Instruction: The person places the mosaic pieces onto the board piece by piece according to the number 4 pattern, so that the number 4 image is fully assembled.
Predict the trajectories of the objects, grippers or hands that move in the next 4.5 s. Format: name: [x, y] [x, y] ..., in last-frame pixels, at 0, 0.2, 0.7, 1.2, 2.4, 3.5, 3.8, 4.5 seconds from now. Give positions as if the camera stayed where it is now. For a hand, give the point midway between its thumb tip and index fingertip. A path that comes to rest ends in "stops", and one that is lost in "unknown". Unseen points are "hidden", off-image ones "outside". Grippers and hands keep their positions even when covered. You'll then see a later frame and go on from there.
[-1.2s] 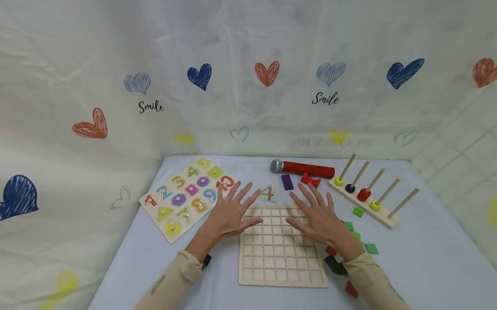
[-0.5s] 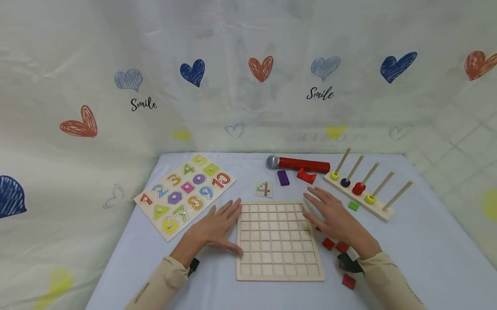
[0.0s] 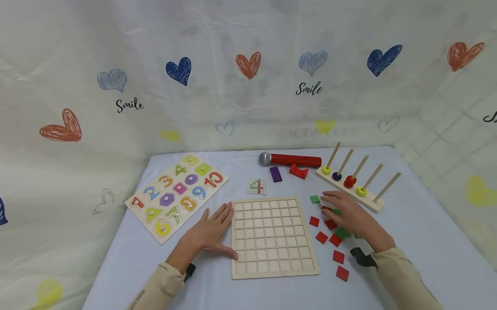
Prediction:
green square mosaic tile: [315, 199] [315, 199] [314, 199] [305, 197] [275, 201] stops
right hand: [327, 206] [325, 206] [321, 203] [312, 202] [283, 204] [313, 198] [321, 202] [338, 218]

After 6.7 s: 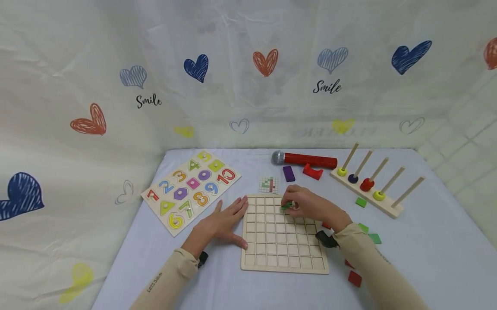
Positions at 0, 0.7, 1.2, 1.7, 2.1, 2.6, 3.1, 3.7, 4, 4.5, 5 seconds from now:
bright green square mosaic tile: [361, 202] [361, 202] [361, 202] [361, 202] [361, 202] [361, 203] [361, 203] [358, 203] [350, 202] [331, 199] [310, 200]
right hand: [292, 210] [285, 214] [285, 215] [290, 212] [306, 211] [338, 208] [362, 207] [360, 208] [351, 206] [335, 203] [315, 205]

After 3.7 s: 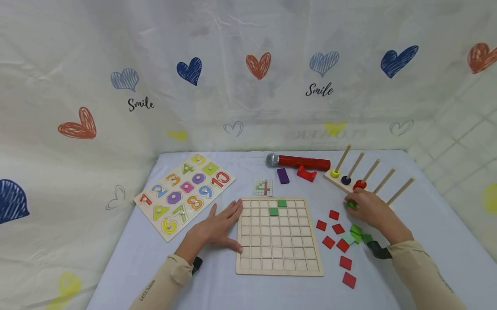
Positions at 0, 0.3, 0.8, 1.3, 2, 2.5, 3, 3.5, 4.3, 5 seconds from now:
bright green square mosaic tile: [351, 204] [344, 202] [325, 200] [304, 202] [273, 215] [265, 220] stops
right hand: [353, 209] [345, 206] [329, 204] [309, 206] [277, 219] [270, 224] [270, 224] [270, 225] [295, 221] [335, 224]

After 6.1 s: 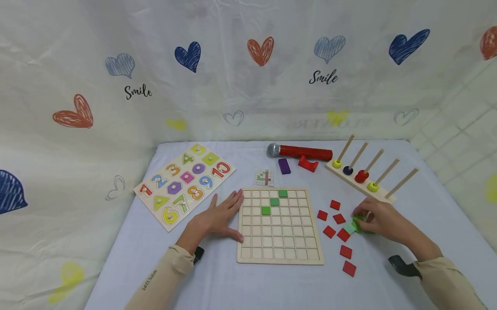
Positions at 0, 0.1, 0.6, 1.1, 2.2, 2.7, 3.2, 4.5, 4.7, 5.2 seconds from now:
bright green square mosaic tile: [358, 219] [355, 218] [337, 213] [310, 209] [263, 218] [259, 219] stops
right hand: [359, 223] [358, 223] [339, 220] [314, 216] [264, 223] [260, 225] [261, 225] [303, 226] [316, 226] [347, 234]

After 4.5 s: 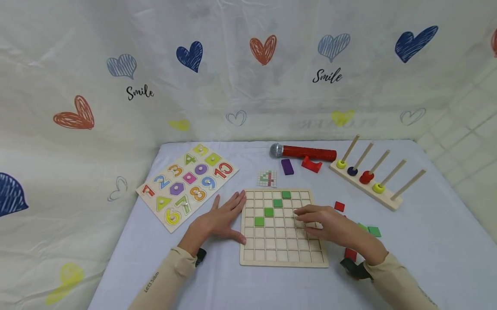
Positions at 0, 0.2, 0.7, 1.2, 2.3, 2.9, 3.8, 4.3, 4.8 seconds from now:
pale green square mosaic tile: [354, 230] [354, 230] [354, 230] [351, 229] [317, 222] [284, 220] [259, 232] stops
right hand: [307, 228] [320, 228] [352, 236] [355, 238] [324, 226] [290, 223] [264, 233] [263, 234] [263, 237]

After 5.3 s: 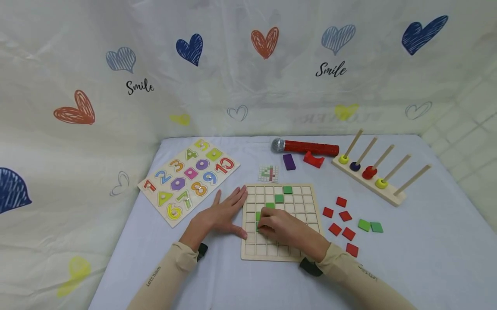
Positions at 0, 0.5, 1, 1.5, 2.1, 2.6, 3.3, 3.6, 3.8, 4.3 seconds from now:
bright green square mosaic tile: [364, 225] [364, 225] [364, 225] [364, 225] [365, 225] [360, 226] [346, 223] [327, 222] [312, 222] [283, 226]
right hand: [264, 233] [284, 222] [307, 219] [336, 219] [373, 231] [366, 232] [351, 229] [332, 229] [318, 228] [290, 230]

